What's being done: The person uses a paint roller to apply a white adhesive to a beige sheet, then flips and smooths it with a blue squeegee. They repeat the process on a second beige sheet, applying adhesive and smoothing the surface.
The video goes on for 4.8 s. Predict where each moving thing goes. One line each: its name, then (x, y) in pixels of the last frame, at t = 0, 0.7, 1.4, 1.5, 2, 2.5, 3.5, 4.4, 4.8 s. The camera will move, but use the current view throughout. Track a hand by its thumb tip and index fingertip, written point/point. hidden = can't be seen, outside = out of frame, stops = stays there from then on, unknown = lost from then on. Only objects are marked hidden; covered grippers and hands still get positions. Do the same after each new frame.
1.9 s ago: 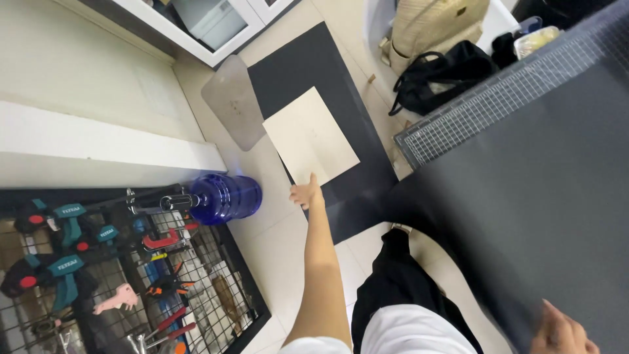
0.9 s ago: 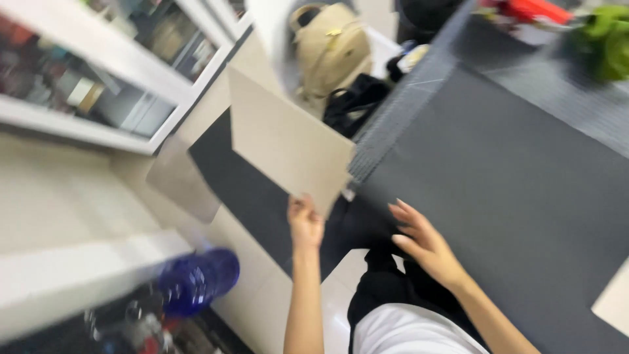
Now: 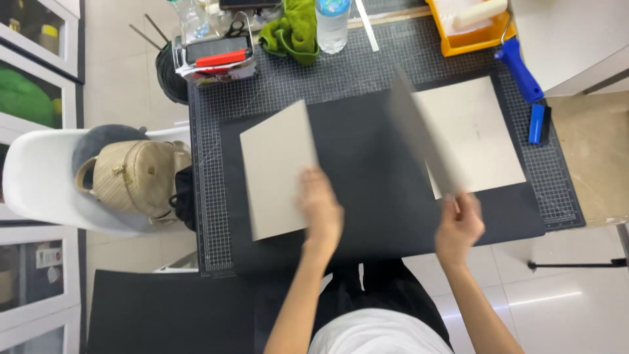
wide beige cardboard sheet: (280, 171) (313, 170) stops
narrow beige cardboard strip: (425, 136) (387, 157) stops
paint roller with blue handle: (511, 54) (511, 54) (511, 54) (511, 54) (511, 54) (521, 45) outside (522, 10) (520, 3)
left hand: (326, 200)/(316, 171) (324, 210)/(290, 190) (369, 213)/(368, 193) (378, 212)/(374, 193) (374, 212)/(372, 195) (458, 74)/(471, 56) (463, 58)/(468, 53) (475, 67)/(480, 48) (471, 72)/(478, 48)
right hand: (448, 196)/(451, 187) (387, 199)/(426, 176) (393, 193)/(420, 168) (393, 194)/(420, 169) (438, 154)/(458, 130) (522, 75)/(527, 40) (492, 11)/outside (525, 19)/(516, 8) (526, 9)/(514, 0)

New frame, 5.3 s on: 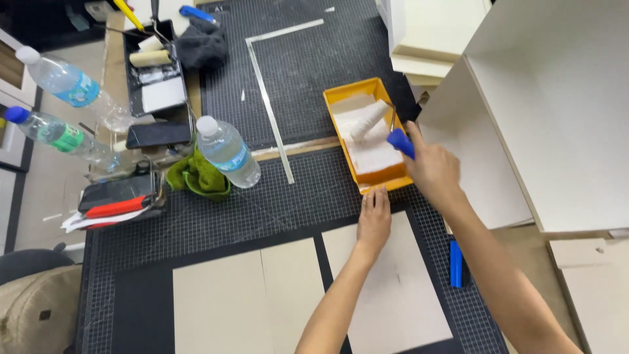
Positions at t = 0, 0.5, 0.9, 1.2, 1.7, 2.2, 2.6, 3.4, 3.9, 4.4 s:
paint roller with blue handle: (398, 140) (389, 138) (396, 134) (403, 234) (335, 327) (285, 299) (283, 286) (225, 279) (198, 289) (327, 257)
left hand: (384, 213)/(385, 190) (387, 215)/(385, 192) (390, 210)/(388, 192) (357, 308)/(356, 317) outside/(251, 349) outside/(254, 350) outside/(258, 347) outside/(250, 349) outside/(245, 349) outside
right hand: (411, 165)/(411, 136) (407, 151)/(400, 147) (422, 147)/(411, 141) (404, 273)/(413, 274) (358, 346)/(345, 306) (298, 301)/(282, 288) (289, 288)/(278, 276) (233, 284)/(221, 273) (210, 292)/(197, 278) (342, 259)/(321, 245)

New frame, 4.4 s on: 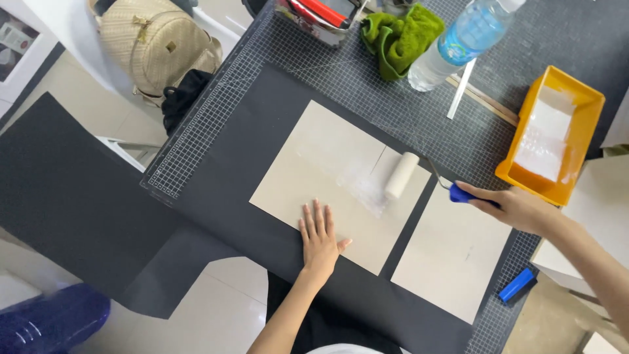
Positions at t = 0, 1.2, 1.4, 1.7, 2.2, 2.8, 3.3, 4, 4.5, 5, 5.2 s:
paint roller with blue handle: (459, 193) (464, 201) (455, 197) (484, 232) (399, 222) (400, 244) (406, 231) (405, 212) (405, 211) (398, 223) (356, 311)
right hand: (474, 204)/(457, 181) (475, 210)/(462, 190) (469, 209)/(456, 191) (496, 247)/(490, 219) (390, 238)/(400, 222) (379, 259)/(396, 257) (383, 246)/(397, 243) (390, 229)/(409, 213) (387, 235)/(405, 215) (380, 246)/(399, 225) (342, 328)/(365, 303)

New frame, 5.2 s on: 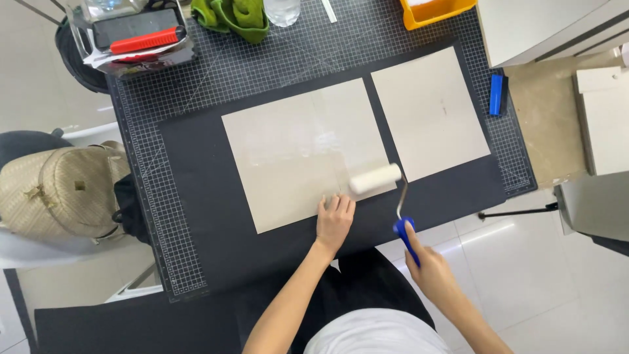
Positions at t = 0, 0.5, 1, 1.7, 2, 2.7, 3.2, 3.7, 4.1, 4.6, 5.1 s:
paint roller with blue handle: (404, 227) (402, 224) (400, 232) (402, 241) (364, 122) (348, 208) (332, 226) (303, 221) (274, 188) (277, 200) (284, 247)
left hand: (344, 203)/(347, 204) (343, 217)/(345, 204) (344, 221)/(344, 206) (342, 221)/(343, 205) (343, 222)/(344, 205) (343, 225)/(342, 209) (350, 230)/(351, 215) (344, 225)/(343, 210) (338, 225)/(335, 209) (343, 228)/(345, 211) (327, 228)/(328, 210)
right hand: (405, 248)/(405, 216) (402, 249)/(402, 219) (400, 260)/(400, 233) (402, 263)/(401, 236) (366, 153)/(360, 124) (350, 238)/(344, 203) (336, 259)/(326, 221) (303, 248)/(296, 210) (276, 220)/(272, 180) (275, 226)/(269, 192) (287, 269)/(279, 232)

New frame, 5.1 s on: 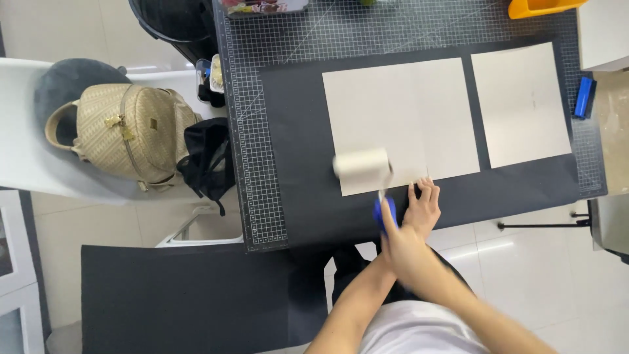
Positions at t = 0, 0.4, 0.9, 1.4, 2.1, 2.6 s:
paint roller with blue handle: (384, 208) (385, 228) (385, 204) (366, 144) (362, 117) (374, 140)
left hand: (423, 198)/(423, 181) (421, 200)/(427, 182) (424, 201)/(428, 185) (422, 198)/(427, 183) (426, 197)/(429, 182) (432, 199)/(435, 187)
right hand: (385, 231)/(381, 193) (394, 262)/(385, 222) (374, 186)/(373, 149) (366, 174)/(366, 137) (362, 145)/(362, 111) (377, 168)/(372, 135)

